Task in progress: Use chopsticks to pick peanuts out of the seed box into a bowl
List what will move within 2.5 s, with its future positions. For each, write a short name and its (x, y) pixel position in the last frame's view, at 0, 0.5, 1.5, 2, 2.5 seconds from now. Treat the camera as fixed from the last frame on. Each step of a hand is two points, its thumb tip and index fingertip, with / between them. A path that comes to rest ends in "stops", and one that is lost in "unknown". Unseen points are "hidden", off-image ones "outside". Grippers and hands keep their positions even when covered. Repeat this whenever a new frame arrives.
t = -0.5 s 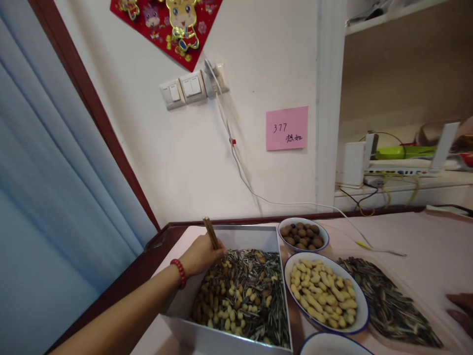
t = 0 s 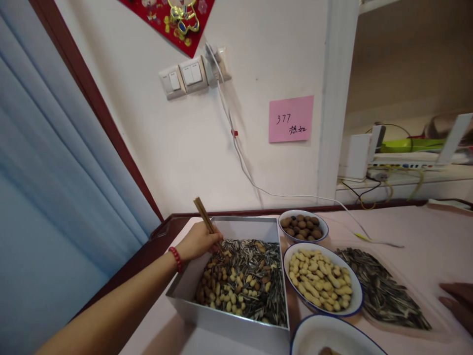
pair of wooden chopsticks: (210, 226) (231, 200) (215, 223) (219, 224) (211, 208)
left hand: (226, 235)/(223, 240) (269, 213)/(267, 219) (233, 237)/(228, 242) (234, 237)/(230, 240) (233, 215)/(235, 218)

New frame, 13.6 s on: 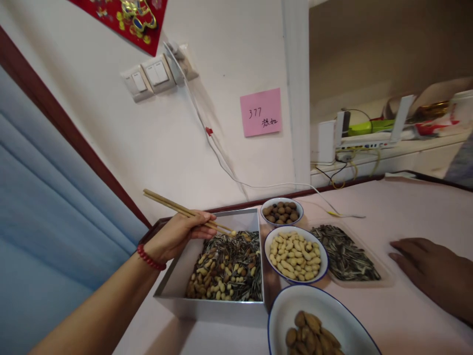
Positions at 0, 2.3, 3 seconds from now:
pair of wooden chopsticks: (188, 212) (217, 241) (193, 224)
left hand: (212, 217)/(215, 218) (236, 256)/(237, 258) (219, 228)/(219, 232)

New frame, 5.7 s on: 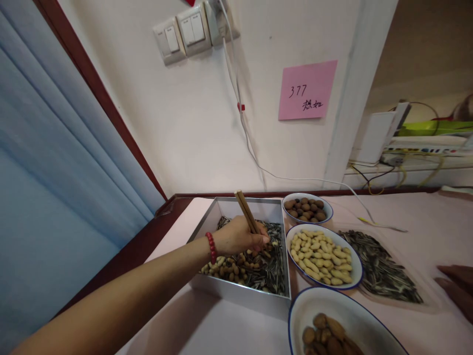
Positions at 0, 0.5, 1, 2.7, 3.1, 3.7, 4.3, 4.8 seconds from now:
pair of wooden chopsticks: (251, 221) (252, 219) (224, 205) (236, 221) (242, 218) (238, 194) (198, 197) (228, 229)
left hand: (271, 242)/(270, 243) (271, 241)/(269, 244) (251, 217)/(249, 221) (255, 244)/(255, 246) (258, 238)/(256, 241) (259, 199)/(266, 202) (243, 217)/(244, 219) (248, 246)/(244, 249)

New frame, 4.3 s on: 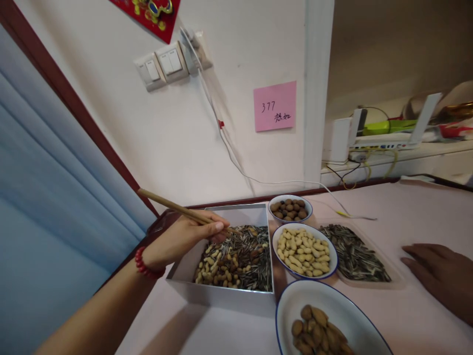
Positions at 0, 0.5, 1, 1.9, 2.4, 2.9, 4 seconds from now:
pair of wooden chopsticks: (185, 211) (218, 238) (198, 219) (214, 209) (220, 239) (216, 235) (226, 227)
left hand: (227, 225)/(229, 226) (237, 252)/(235, 256) (214, 219)/(218, 220) (250, 216)/(250, 218) (243, 259)/(245, 262) (240, 251)/(242, 252) (246, 238)/(242, 242)

